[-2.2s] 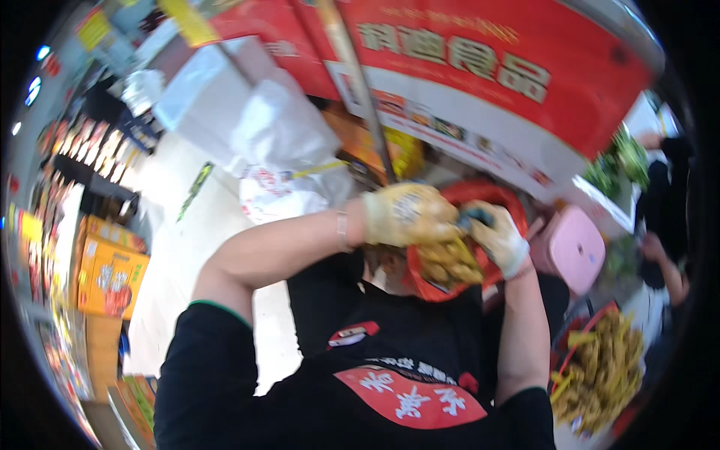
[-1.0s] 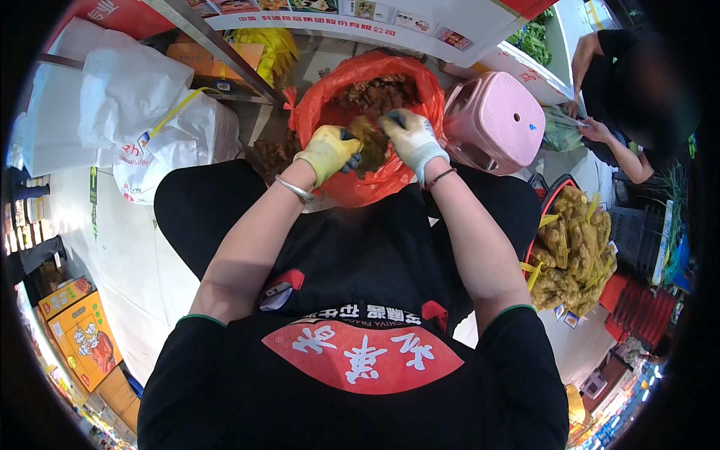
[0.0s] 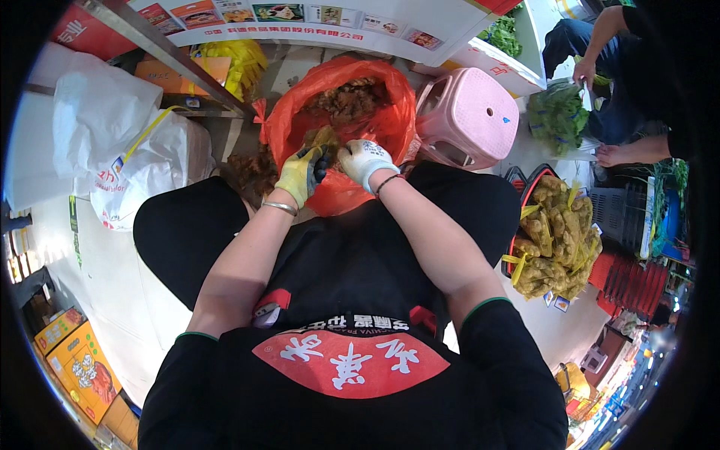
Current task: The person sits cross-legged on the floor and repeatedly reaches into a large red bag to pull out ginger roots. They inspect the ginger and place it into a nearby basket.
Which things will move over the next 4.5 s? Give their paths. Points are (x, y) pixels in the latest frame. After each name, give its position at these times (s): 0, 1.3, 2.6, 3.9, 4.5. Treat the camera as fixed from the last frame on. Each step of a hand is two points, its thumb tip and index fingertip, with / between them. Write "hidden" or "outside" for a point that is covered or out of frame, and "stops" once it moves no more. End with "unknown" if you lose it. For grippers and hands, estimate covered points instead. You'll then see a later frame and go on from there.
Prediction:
yellow mesh bag filled with ginger: (323, 143) (333, 164) (336, 152) (335, 152) (327, 151)
left hand: (318, 148)/(326, 147) (334, 171)/(333, 176) (330, 160)/(336, 167) (333, 170)/(337, 163) (327, 169)/(327, 168)
right hand: (341, 152)/(348, 153) (337, 171)/(337, 175) (336, 167)/(339, 161) (337, 157)/(334, 166) (324, 150)/(326, 160)

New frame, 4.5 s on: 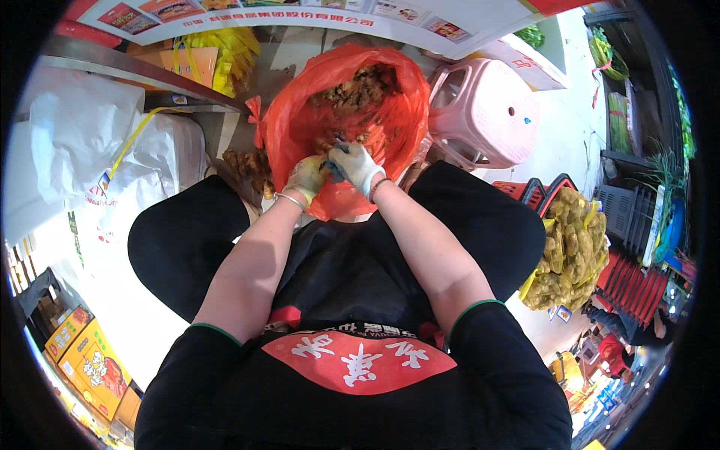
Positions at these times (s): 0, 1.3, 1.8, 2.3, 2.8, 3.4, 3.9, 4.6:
yellow mesh bag filled with ginger: (330, 146) (635, 271) (600, 254) (601, 248) hidden hidden hidden hidden
yellow mesh sleeve with label: (127, 146) (127, 146) (127, 146) (127, 146) (127, 146) (139, 140) (126, 121) (353, 121)
left hand: (330, 166)/(329, 164) (292, 116)/(296, 103) (300, 128)/(304, 117) (306, 137)/(309, 128) (234, 100)/(242, 77) (119, 166)/(120, 178) (105, 162)/(105, 140) (344, 184)/(341, 153)
right hand: (326, 150)/(329, 159) (668, 301)/(672, 286) (586, 262)/(587, 257) (602, 266)/(597, 262) (623, 215)/(632, 203) (467, 115)/(465, 106) (396, 142)/(377, 136) (337, 176)/(337, 173)

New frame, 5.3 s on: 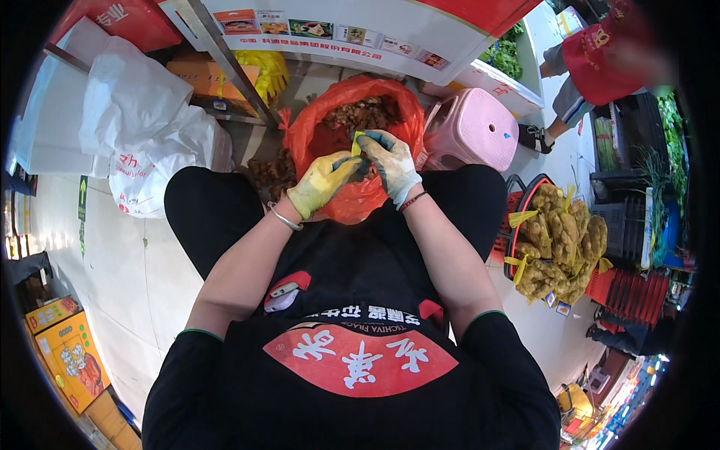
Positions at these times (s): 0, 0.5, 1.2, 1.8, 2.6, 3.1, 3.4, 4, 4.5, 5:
yellow mesh sleeve with label: (357, 146) (326, 153) (357, 158) (344, 150) (337, 155) (325, 161) (344, 155) (338, 153) (350, 171) (285, 144)
left hand: (357, 164)/(362, 159) (316, 130)/(320, 125) (348, 149)/(345, 147) (317, 130)/(329, 131) (313, 140)/(320, 137) (312, 142)/(325, 134) (326, 141)/(331, 139) (324, 133)/(337, 126) (339, 170)/(363, 153) (297, 122)/(298, 99)
right hand: (362, 140)/(357, 136) (339, 170)/(334, 168) (359, 151)/(357, 153) (373, 135)/(357, 131) (360, 146)/(345, 139) (335, 178)/(338, 154) (363, 148)/(356, 133) (344, 166)/(342, 152) (358, 145)/(342, 147) (340, 170)/(345, 169)

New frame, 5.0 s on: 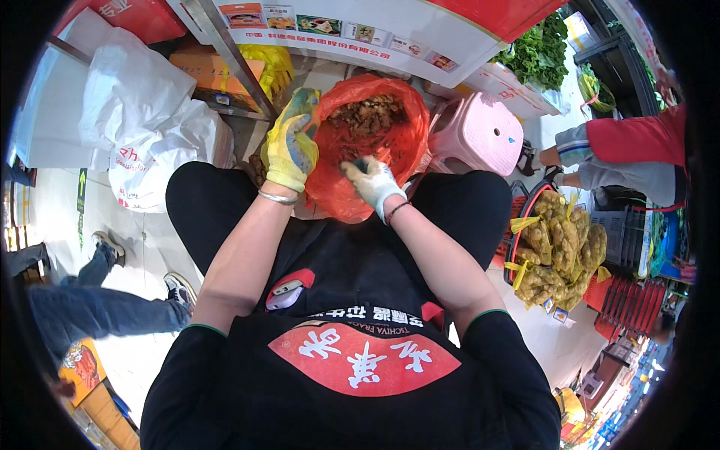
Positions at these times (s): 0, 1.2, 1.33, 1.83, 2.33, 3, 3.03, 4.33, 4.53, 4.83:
yellow mesh sleeve with label: (291, 141) (263, 118) (261, 118) (264, 143) (272, 145) (273, 147) (273, 149) (282, 143) (282, 135) (288, 126)
large red plastic bag: (366, 144) (366, 144) (366, 144) (365, 145) (359, 131) stops
bunch of ginger roots: hidden hidden hidden hidden hidden hidden hidden (322, 125) (310, 111) (314, 102)
left hand: (306, 120)/(307, 96) (268, 64)/(280, 71) (261, 76)/(280, 78) (263, 108)/(290, 114) (277, 113)/(298, 118) (282, 109)/(302, 128) (286, 118)/(301, 129) (285, 110)/(300, 104) (295, 100)/(312, 97) (297, 103)/(311, 101)
right hand: (346, 170)/(351, 169) (312, 135)/(303, 135) (357, 95)/(344, 105) (370, 94)/(368, 87) (358, 73)/(345, 73) (360, 95)/(359, 94) (359, 103)/(358, 96) (332, 113)/(314, 105) (326, 99)/(313, 93) (369, 131)/(372, 128)

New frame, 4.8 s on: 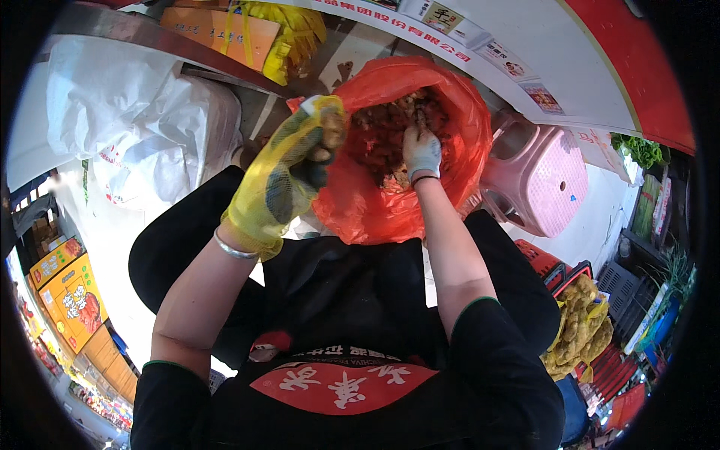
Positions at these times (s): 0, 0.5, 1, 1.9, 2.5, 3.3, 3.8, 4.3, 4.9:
yellow mesh sleeve with label: (281, 174) (280, 192) (272, 184) (259, 177) (265, 183) (275, 176) (261, 169) (266, 169) (260, 175)
bunch of ginger roots: (327, 133) (328, 168) (344, 169) (309, 186) (315, 192) (316, 199) (308, 179) (314, 182) (317, 175)
left hand: (297, 137)/(324, 125) (300, 168)/(318, 149) (309, 156)/(320, 126) (277, 133)/(310, 124) (287, 138)/(307, 135) (308, 161)/(322, 135) (282, 137)/(303, 120) (296, 148)/(319, 127) (287, 142)/(306, 127)
right hand: (407, 133)/(413, 127) (417, 150)/(421, 134) (356, 170)/(344, 162) (403, 155)/(405, 137) (403, 152)/(407, 133) (348, 178)/(344, 179) (425, 154)/(452, 153) (432, 158)/(433, 161) (342, 161)/(316, 139)

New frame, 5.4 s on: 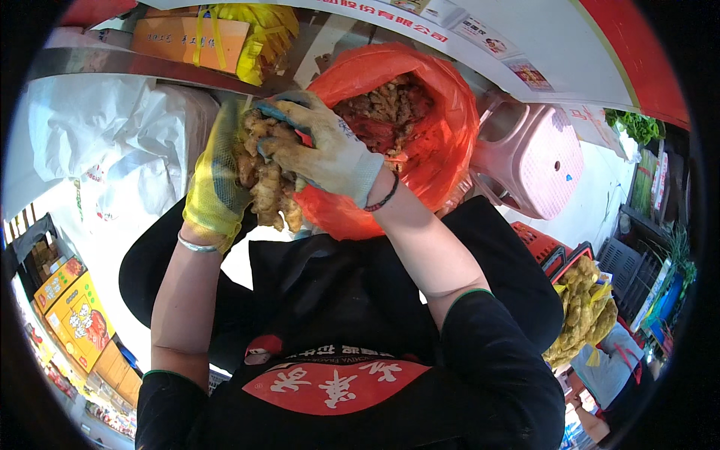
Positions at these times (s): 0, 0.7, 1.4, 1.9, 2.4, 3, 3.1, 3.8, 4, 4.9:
yellow mesh sleeve with label: (219, 178) (215, 171) (213, 176) (218, 169) (202, 185) (224, 250) (229, 255) (258, 248) (256, 259) (261, 254)
bunch of ginger roots: (270, 169) (259, 163) (260, 170) (265, 167) (251, 169) (297, 242) (300, 247) (321, 236) (320, 244) (333, 243)
knobby ginger root: hidden hidden hidden hidden (384, 165) (410, 303) (410, 298) (407, 276) (414, 238) (391, 200)
left hand: (235, 133)/(255, 109) (260, 170)/(245, 110) (250, 159)/(250, 113) (242, 149)/(259, 112) (225, 158)/(230, 108) (245, 173)/(313, 159) (252, 176)/(323, 172) (269, 170)/(319, 167) (270, 176)/(318, 183) (278, 175)/(330, 165)
right hand: (274, 150)/(273, 104) (393, 151)/(394, 134) (387, 160)/(399, 149) (361, 154)/(356, 143) (386, 157)/(375, 148) (358, 301)/(364, 251) (356, 295)/(366, 254) (346, 244)/(362, 234) (409, 185)/(397, 162) (402, 157)/(413, 138)

